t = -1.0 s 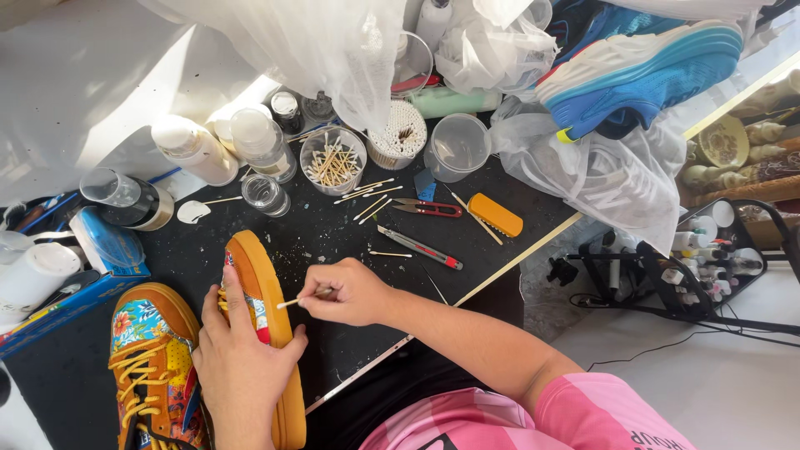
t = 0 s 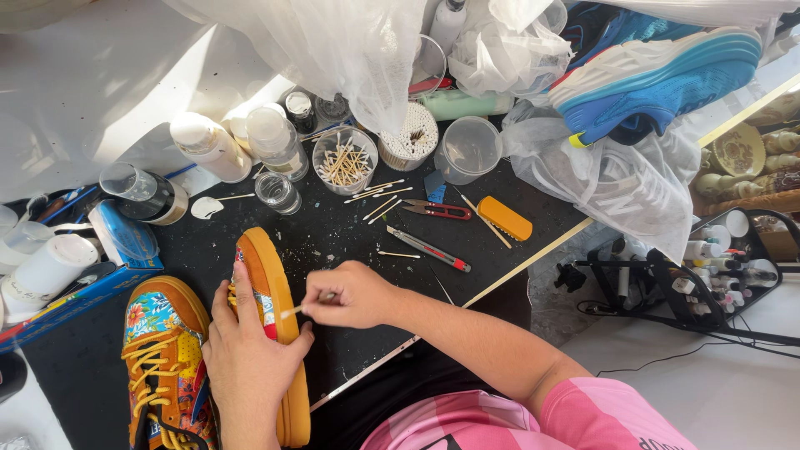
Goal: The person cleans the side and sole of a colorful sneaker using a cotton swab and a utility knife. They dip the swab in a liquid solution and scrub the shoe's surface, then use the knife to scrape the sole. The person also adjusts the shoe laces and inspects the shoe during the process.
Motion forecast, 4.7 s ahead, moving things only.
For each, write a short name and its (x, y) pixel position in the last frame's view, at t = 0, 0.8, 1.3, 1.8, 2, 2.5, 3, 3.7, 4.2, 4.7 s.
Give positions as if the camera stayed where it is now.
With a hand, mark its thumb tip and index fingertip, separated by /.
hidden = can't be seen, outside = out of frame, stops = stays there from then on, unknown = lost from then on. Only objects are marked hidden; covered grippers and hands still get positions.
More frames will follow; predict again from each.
colorful orange-soled sneaker: (271, 335) (245, 343) (251, 344) (247, 344) (248, 342) (254, 342) (257, 339) (263, 330) (261, 327) (244, 340)
wooden cotton swab: (298, 309) (285, 304) (288, 304) (286, 292) (290, 296) (282, 270) (270, 198) (338, 207) (383, 214) (370, 177)
left hand: (310, 330)/(234, 260) (285, 339)/(199, 270) (290, 339)/(203, 272) (287, 339)/(200, 274) (287, 340)/(202, 274) (290, 339)/(207, 273) (295, 338)/(213, 270) (298, 327)/(224, 258) (296, 323)/(225, 253) (282, 327)/(201, 265)
right hand: (309, 315)/(317, 310) (294, 307)/(299, 307) (298, 309)/(304, 308) (294, 299)/(301, 298) (297, 290)/(304, 290) (289, 272)/(297, 271) (284, 199)/(278, 193) (343, 212)/(343, 202) (387, 219)/(386, 209) (375, 181)/(377, 169)

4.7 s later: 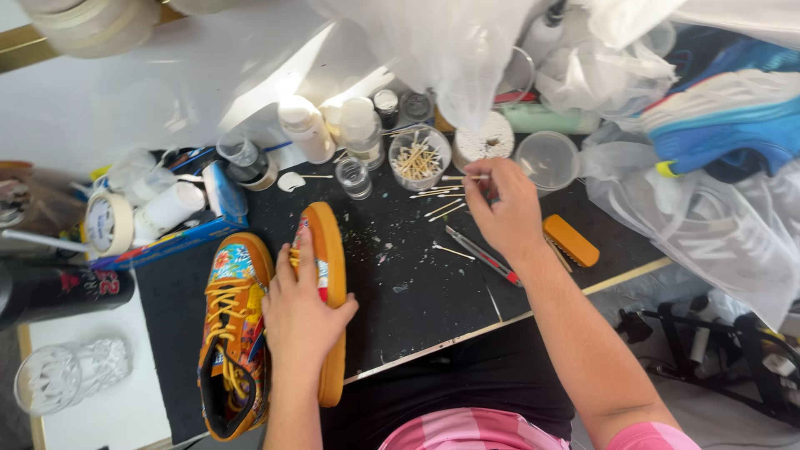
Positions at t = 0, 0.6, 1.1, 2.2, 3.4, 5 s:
wooden cotton swab: (446, 212) (446, 212) (456, 217) hidden (392, 172) (415, 269)
right hand: (467, 182)/(471, 171) (470, 219)/(471, 211) (464, 216)/(466, 212) (375, 170)/(357, 154) (407, 177)/(403, 166) (418, 278)/(418, 271)

